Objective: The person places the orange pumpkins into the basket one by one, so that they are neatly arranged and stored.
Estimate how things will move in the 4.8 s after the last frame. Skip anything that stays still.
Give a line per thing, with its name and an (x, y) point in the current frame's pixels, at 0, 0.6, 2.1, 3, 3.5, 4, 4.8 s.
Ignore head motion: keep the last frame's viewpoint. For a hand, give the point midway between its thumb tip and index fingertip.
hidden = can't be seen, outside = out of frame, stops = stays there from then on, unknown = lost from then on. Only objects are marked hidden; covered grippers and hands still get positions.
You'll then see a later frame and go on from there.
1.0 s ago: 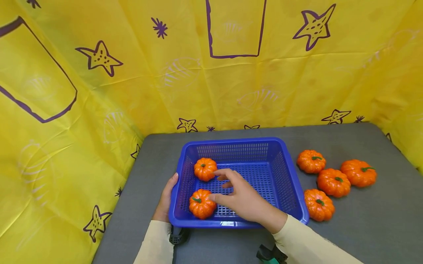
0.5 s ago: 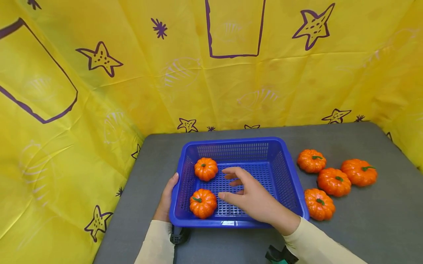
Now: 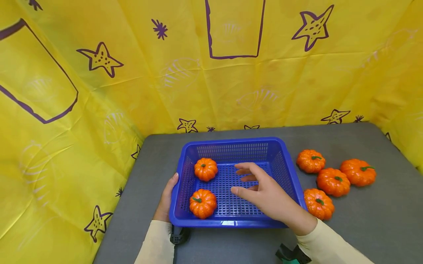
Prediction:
right hand: (231, 178) (250, 171) (307, 162) (318, 183) (310, 194) (309, 198) (312, 194)

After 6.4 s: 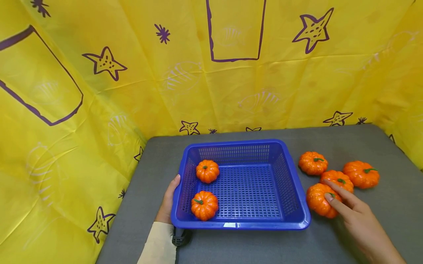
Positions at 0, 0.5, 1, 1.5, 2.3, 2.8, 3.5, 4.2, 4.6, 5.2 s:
orange toy pumpkin: (323, 200) (325, 194) (322, 188) (318, 184) (297, 174) (284, 170) (269, 161) (253, 156) (242, 154) (232, 152)
right hand: (326, 188) (327, 183) (324, 178) (320, 174) (296, 165) (282, 160) (267, 151) (248, 146) (238, 145) (227, 142)

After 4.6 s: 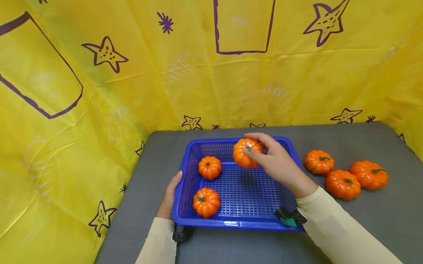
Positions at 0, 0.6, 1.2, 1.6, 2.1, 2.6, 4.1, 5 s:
orange toy pumpkin: (247, 153) (236, 149) (236, 156) (235, 161) (235, 167) stops
right hand: (242, 143) (231, 139) (231, 149) (230, 154) (230, 160) (231, 164) (233, 145) (256, 141)

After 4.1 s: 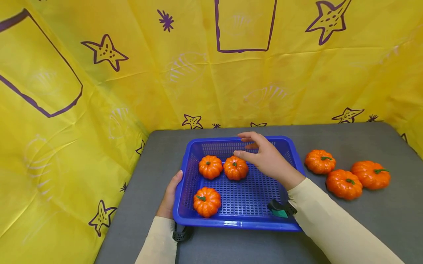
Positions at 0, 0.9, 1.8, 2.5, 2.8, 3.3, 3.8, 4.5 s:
right hand: (234, 144) (258, 141) (279, 141) (307, 138) (320, 141) (337, 148) (345, 156) (344, 167)

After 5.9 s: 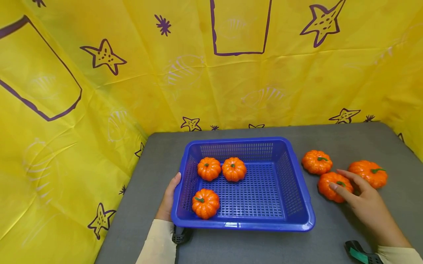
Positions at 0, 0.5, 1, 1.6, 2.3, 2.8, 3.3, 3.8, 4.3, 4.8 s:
orange toy pumpkin: (335, 187) (334, 187) (336, 186) (338, 184) (338, 183) (339, 181) (339, 180) (337, 179) (332, 175) (321, 175)
right hand: (335, 178) (335, 178) (337, 176) (339, 175) (340, 173) (341, 171) (342, 171) (341, 170) (336, 168) (325, 168)

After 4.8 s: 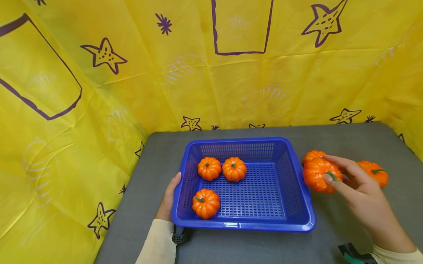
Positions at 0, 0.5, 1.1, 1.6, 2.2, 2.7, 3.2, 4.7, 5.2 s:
orange toy pumpkin: (322, 175) (311, 177) (299, 182) (289, 186) (275, 192) (263, 193) (253, 195) (239, 204) (239, 205)
right hand: (326, 168) (313, 171) (300, 176) (287, 181) (272, 187) (258, 189) (248, 190) (233, 200) (233, 202)

